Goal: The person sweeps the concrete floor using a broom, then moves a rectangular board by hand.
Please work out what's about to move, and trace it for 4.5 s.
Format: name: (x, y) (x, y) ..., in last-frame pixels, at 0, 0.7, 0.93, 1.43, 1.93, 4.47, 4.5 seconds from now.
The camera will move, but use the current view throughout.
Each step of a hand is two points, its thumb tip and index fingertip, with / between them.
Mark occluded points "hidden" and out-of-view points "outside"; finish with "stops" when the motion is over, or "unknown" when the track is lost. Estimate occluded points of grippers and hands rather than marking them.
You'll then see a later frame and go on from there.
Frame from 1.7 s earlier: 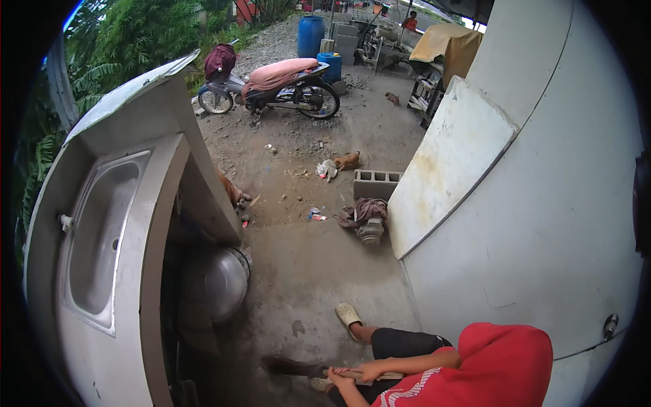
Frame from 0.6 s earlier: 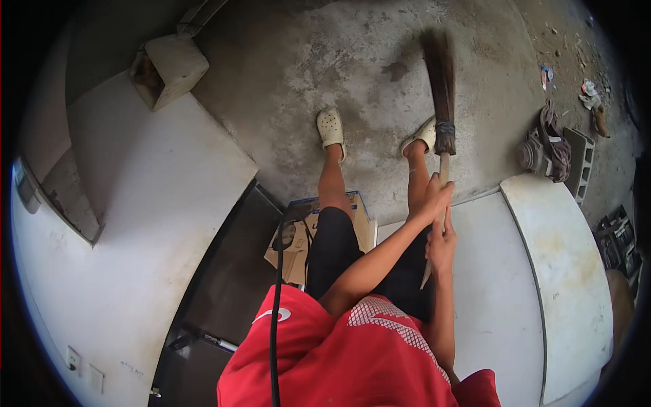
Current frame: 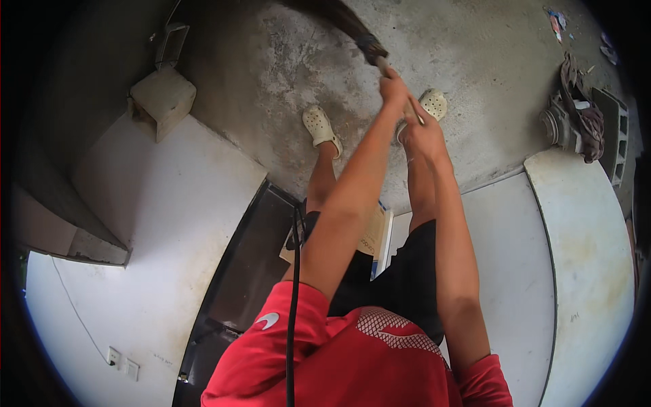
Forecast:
stick broom with wooden handle: (375, 55) (390, 120) (527, 95) (528, 106) (482, 67) (448, 32) (465, 25)
left hand: (389, 66)/(396, 80) (388, 121)/(407, 138) (523, 100)/(532, 123) (516, 131)/(510, 146) (470, 66)/(470, 94) (453, 37)/(465, 50) (463, 31)/(474, 44)
right hand: (409, 111)/(410, 93) (441, 166)/(437, 144) (553, 168)/(553, 153) (516, 221)/(530, 193) (484, 165)/(507, 110) (548, 105)/(523, 68) (555, 89)/(533, 57)

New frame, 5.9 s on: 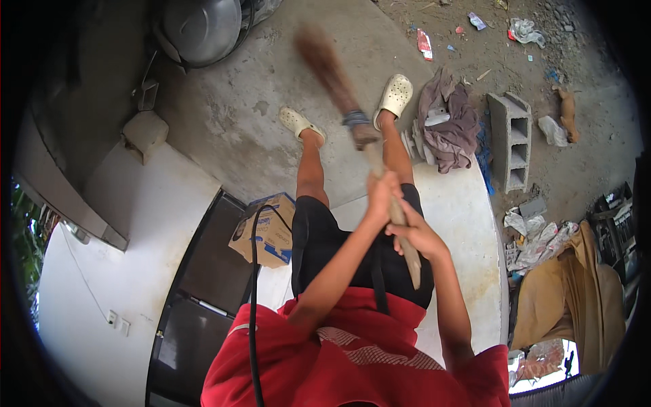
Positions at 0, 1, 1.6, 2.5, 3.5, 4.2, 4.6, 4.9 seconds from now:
stick broom with wooden handle: (365, 137) (347, 144) (445, 147) (327, 171) (290, 185) (212, 227) (199, 222) (176, 190)
left hand: (392, 172)/(388, 178) (375, 154)/(370, 162) (442, 178)/(433, 182) (334, 182)/(327, 184) (313, 204)/(309, 213) (225, 228)/(226, 235) (216, 228)/(217, 234) (192, 183)/(193, 186)
right hand: (393, 230)/(392, 198) (394, 215)/(390, 184) (397, 241)/(429, 222) (356, 223)/(362, 211) (363, 234)/(362, 228) (283, 203)/(289, 193) (222, 238)/(232, 234) (188, 218)/(193, 203)

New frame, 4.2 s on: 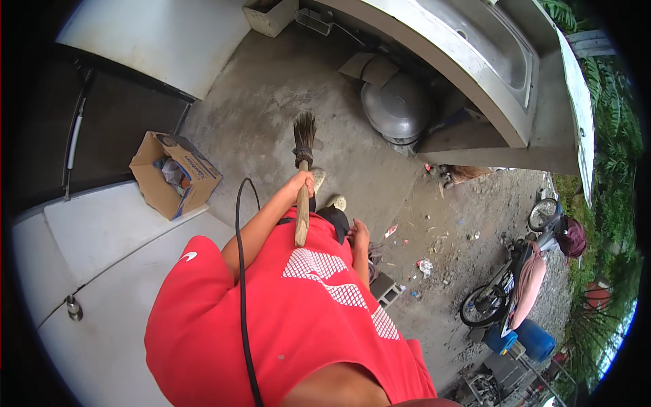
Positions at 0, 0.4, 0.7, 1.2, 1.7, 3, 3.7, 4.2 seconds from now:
stick broom with wooden handle: (303, 160) (280, 132) (280, 86) (281, 45) (287, 43) (274, 68) (273, 82) (290, 116)
left hand: (314, 177)/(305, 179) (286, 157)/(279, 159) (289, 107)/(287, 109) (291, 52)/(292, 52) (296, 57)/(291, 57) (282, 82)/(274, 81) (276, 102)/(268, 98) (281, 142)/(280, 127)
right hand: (357, 220)/(354, 219) (309, 179)/(302, 182) (280, 117)/(285, 117) (280, 55)/(286, 54) (285, 61)/(292, 58) (274, 87)/(282, 86) (273, 113)/(282, 106) (269, 146)/(280, 146)

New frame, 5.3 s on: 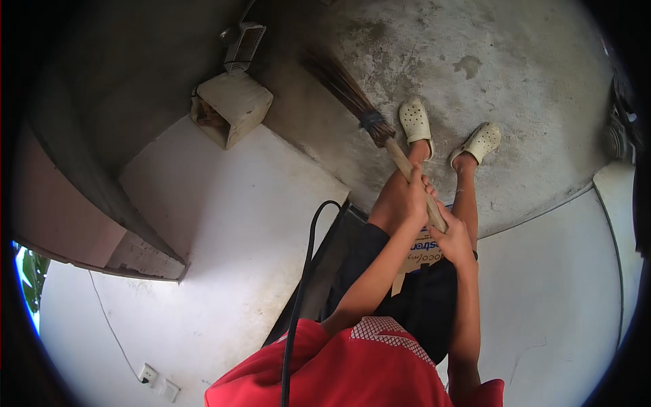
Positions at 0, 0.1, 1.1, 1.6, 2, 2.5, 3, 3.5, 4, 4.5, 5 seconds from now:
stick broom with wooden handle: (384, 135) (346, 110) (493, 131) (474, 114) (479, 102) (451, 83) (432, 33) (475, 144) (501, 103) (524, 141) hidden
left hand: (416, 165)/(415, 166) (366, 124)/(377, 131) (500, 154)/(505, 174) (475, 146)/(480, 163) (481, 134)/(481, 154) (445, 105)/(451, 126) (423, 41)/(436, 62) (483, 178)/(481, 196) (509, 127)/(505, 141) (529, 163)/(531, 179) unknown
right hand: (430, 226)/(435, 200) (398, 173)/(400, 148) (516, 221)/(524, 201) (491, 234)/(500, 200) (479, 209)/(487, 185) (469, 191)/(477, 158) (454, 111)/(458, 81) (488, 254)/(497, 223) (508, 198)/(512, 179) (560, 237)/(557, 200) unknown

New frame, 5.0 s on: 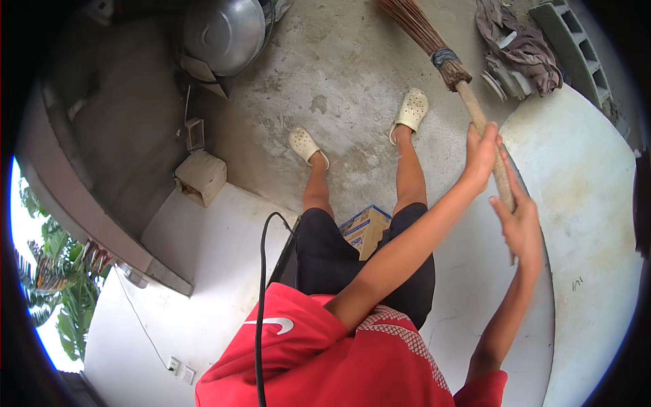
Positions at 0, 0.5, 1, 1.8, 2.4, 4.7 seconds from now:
stick broom with wooden handle: (458, 78) (320, 105) (349, 98) (434, 16) outside (547, 70)
left hand: (494, 125)/(491, 129) (344, 110)/(348, 115) (405, 133)/(403, 136) (492, 67)/(488, 69) outside outside/(312, 0)
right hand: (496, 201)/(506, 170) (367, 141)/(368, 125) (411, 202)/(405, 146) (532, 122)/(517, 62) (530, 11)/outside (417, 41)/(417, 45)

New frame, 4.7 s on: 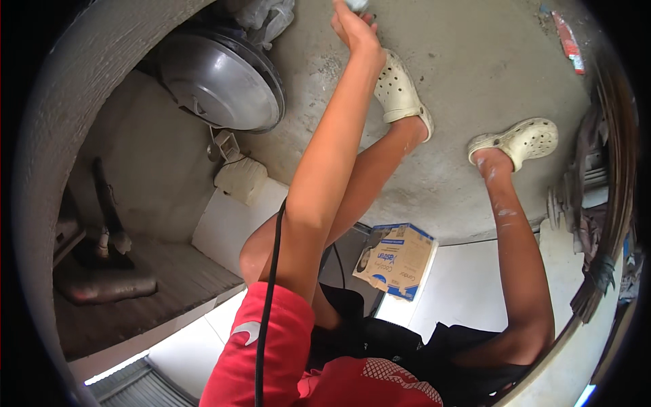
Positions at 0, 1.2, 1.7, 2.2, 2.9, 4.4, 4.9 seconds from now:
stick broom with wooden handle: (590, 297) (572, 281) (429, 326) (512, 309) (367, 240) (470, 340) hidden
left hand: (340, 19)/(338, 20) (463, 4)/(438, 19) (434, 335)/(455, 332) (515, 354)/(521, 336) (427, 265)/(430, 264) (548, 358)/(541, 370) unknown
right hand: (491, 136)/(490, 132) (474, 386)/(473, 378) outside/(436, 389) (461, 394)/(486, 373) (396, 337)/(407, 311) outside unknown

